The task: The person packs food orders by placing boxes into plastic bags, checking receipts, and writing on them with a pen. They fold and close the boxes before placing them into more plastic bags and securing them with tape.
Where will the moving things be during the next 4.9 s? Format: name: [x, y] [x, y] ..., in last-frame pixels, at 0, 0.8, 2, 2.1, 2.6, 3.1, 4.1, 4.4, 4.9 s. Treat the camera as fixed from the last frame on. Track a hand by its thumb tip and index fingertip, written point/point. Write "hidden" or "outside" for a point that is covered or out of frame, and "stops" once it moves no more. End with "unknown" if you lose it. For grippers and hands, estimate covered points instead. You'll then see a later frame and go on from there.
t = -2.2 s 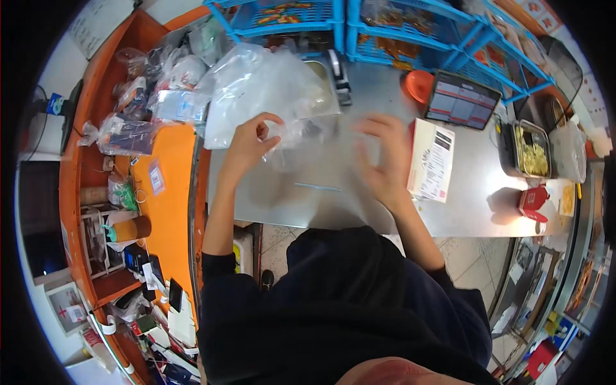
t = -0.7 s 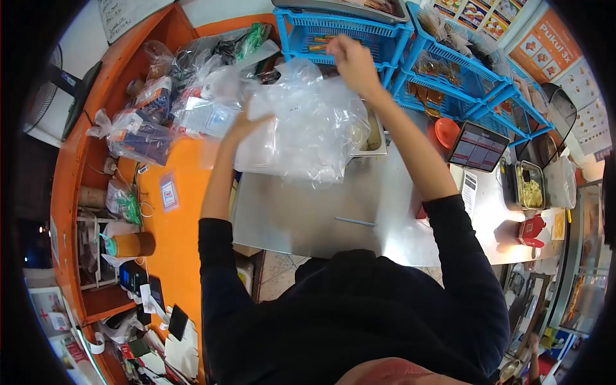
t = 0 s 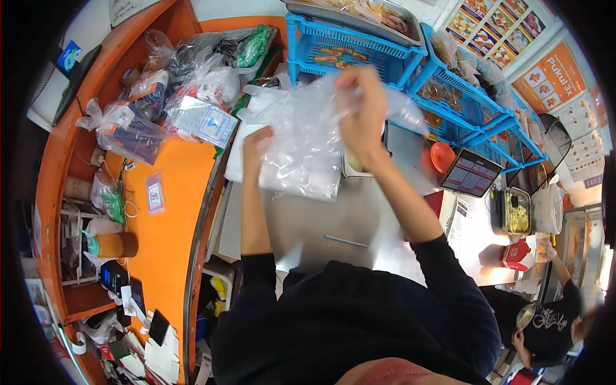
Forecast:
clear plastic bag: [332, 116] [361, 158] [205, 213] [186, 199] [161, 222] [144, 212] stops
clear plastic bag: hidden hidden hidden hidden hidden [223, 139] [146, 154] [176, 237] [180, 247]
left hand: [275, 137]/[277, 126] [338, 242]/[333, 227] [182, 237]/[174, 223] [164, 218]/[153, 208] [153, 242]/[144, 233] [131, 238]/[122, 235] [201, 187]/[192, 173] [204, 216]/[210, 216] [213, 245]/[199, 225]
right hand: [341, 96]/[343, 85] [351, 163]/[367, 129] [306, 70]/[313, 32] [209, 185]/[196, 139] [130, 208]/[133, 207] [194, 144]/[197, 126] [211, 156]/[211, 159] [210, 219]/[221, 218] [212, 247]/[224, 243]

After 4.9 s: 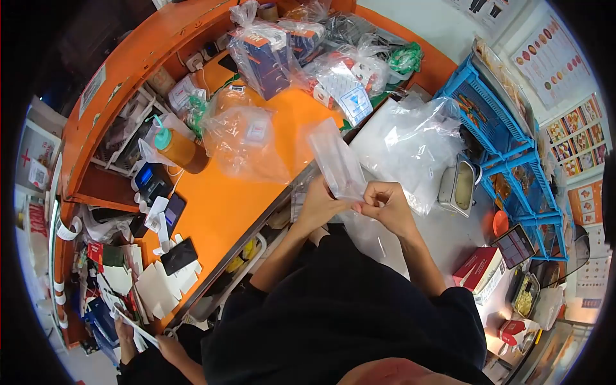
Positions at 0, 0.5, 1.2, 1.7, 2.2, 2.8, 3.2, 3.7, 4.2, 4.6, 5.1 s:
clear plastic bag: [243, 140] [243, 140] [243, 140] [217, 128] [208, 111] hidden hidden hidden hidden hidden hidden
clear plastic bag: [351, 193] [358, 174] [289, 182] [243, 185] [229, 185] [215, 188] [197, 195] [212, 203] [230, 177] [220, 174] [228, 155]
crumpled green plastic wrapper: [197, 114] [197, 114] [197, 114] [197, 114] [208, 65] [249, 185] [230, 195] [222, 194] stops
bagged red box with receipt: [364, 69] [364, 69] [364, 69] [364, 69] [364, 69] [364, 69] [364, 69] [364, 69] [364, 69] [356, 63] [371, 87]
left hand: [361, 206]/[349, 182] [295, 174]/[288, 161] [217, 205]/[201, 179] [217, 221]/[208, 207] [187, 190]/[192, 175] [149, 189]/[159, 179] [116, 203]/[101, 207] [149, 203]/[145, 198] [221, 150]/[211, 137] [197, 127]/[194, 120] [245, 101]/[230, 95]
right hand: [353, 207]/[369, 209] [427, 172]/[437, 165] [398, 167]/[399, 118] [218, 131]/[213, 107] [222, 69]/[230, 57] [235, 180]/[233, 176] [234, 188]/[224, 187] [226, 95]/[225, 92] [231, 174]/[228, 174] [351, 63]/[358, 51] [352, 86]/[365, 73]

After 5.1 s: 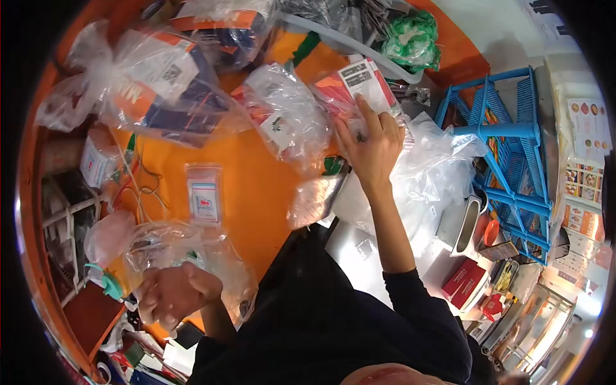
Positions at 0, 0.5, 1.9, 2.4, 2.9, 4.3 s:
red box in knotted bag: [284, 114] [284, 114] [292, 233] [278, 240] [282, 239] [287, 171]
bagged red box with receipt: [364, 101] [360, 98] [280, 106] [281, 134] [265, 164] [294, 235]
bagged orange and navy box: [226, 27] [226, 27] [226, 27] [226, 27] [211, 19] outside
left hand: [178, 266]/[163, 309] [289, 203]/[297, 190] [288, 252]/[273, 228] [308, 256]/[275, 224] [294, 239]/[287, 209] [261, 184]/[249, 165]
right hand: [340, 121]/[363, 98] [343, 121]/[365, 100] [268, 141]/[280, 102] [302, 174]/[281, 169] [221, 37]/[213, 16] unknown

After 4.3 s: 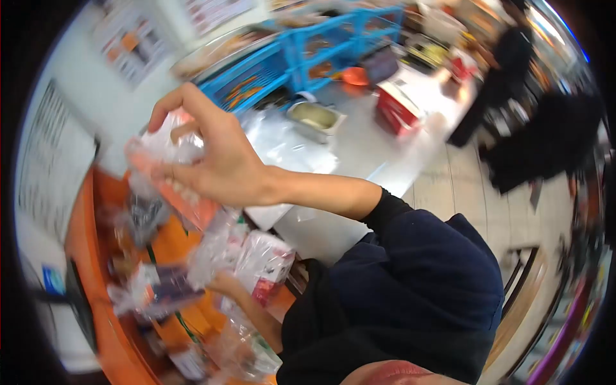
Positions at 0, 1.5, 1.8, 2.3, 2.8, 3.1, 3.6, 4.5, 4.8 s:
red box in knotted bag: [219, 252] [477, 183] [453, 149] [427, 128] [439, 128] hidden hidden hidden hidden
bagged red box with receipt: [262, 265] [487, 185] [451, 136] hidden hidden hidden hidden hidden hidden
bagged orange and navy box: [178, 173] [515, 207] [503, 190] [499, 168] [470, 142] hidden hidden hidden hidden
left hand: [213, 268]/[203, 269] [475, 168]/[474, 166] [450, 144]/[446, 140] [423, 123]/[416, 126] [441, 136]/[432, 133] [462, 183]/[454, 182] [468, 240]/[464, 241] [416, 297]/[398, 305] [343, 296]/[337, 287]
right hand: [158, 173]/[160, 123] [512, 208]/[514, 209] [505, 196]/[507, 198] [504, 176]/[506, 175] [472, 146]/[471, 144] [451, 114]/[453, 112] [447, 121]/[444, 120] [347, 248]/[340, 246] [175, 319]/[138, 288]

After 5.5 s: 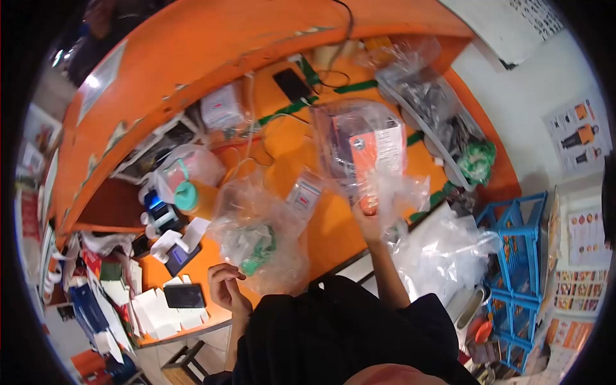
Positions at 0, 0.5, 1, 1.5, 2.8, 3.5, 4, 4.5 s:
bagged stack of navy boxes: [364, 154] [353, 168] [357, 171] [374, 125] [388, 106] stops
left hand: [227, 273]/[235, 273] [318, 197]/[309, 168] [371, 164]/[366, 116] [276, 214]/[276, 201] [341, 354]/[346, 350] [384, 335]/[382, 329] stops
right hand: [360, 209]/[368, 191] [372, 218]/[380, 205] [374, 213]/[384, 211] [385, 133]/[412, 108] outside outside [469, 366]/[476, 363] [474, 363]/[481, 360]

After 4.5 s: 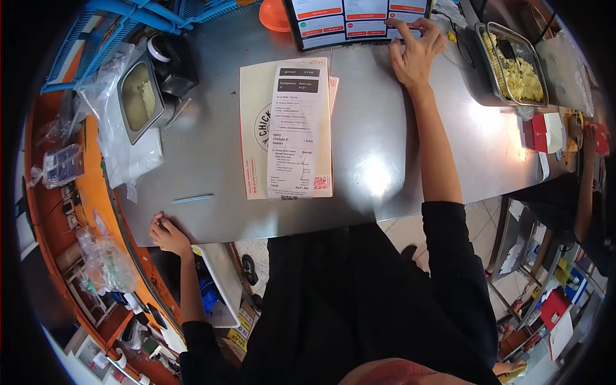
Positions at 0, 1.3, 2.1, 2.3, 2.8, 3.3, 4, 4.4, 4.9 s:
light blue pen: [193, 198] [194, 191] [190, 164] [190, 164] [190, 164] [190, 164] [190, 164] [190, 164] hidden
red and cream boxes with receipt: [288, 128] [288, 128] [288, 128] [301, 122] [321, 111] stops
clear plastic bag: hidden hidden hidden hidden [117, 145] [64, 267] [147, 269] [210, 336] [187, 307]
left hand: [163, 220]/[158, 215] [180, 207]/[179, 200] [209, 163]/[208, 139] [269, 139]/[258, 95] [114, 149]/[115, 146] [59, 240]/[57, 207] [96, 249]/[98, 233] [128, 285]/[116, 298] [122, 287]/[121, 241]
right hand: [395, 39]/[388, 19] [395, 38]/[419, 17] [390, 234]/[385, 223] [336, 144]/[350, 113] [186, 185]/[315, 89] [58, 249]/[52, 235] [131, 240]/[82, 206] outside/[279, 368] [252, 301]/[216, 252]

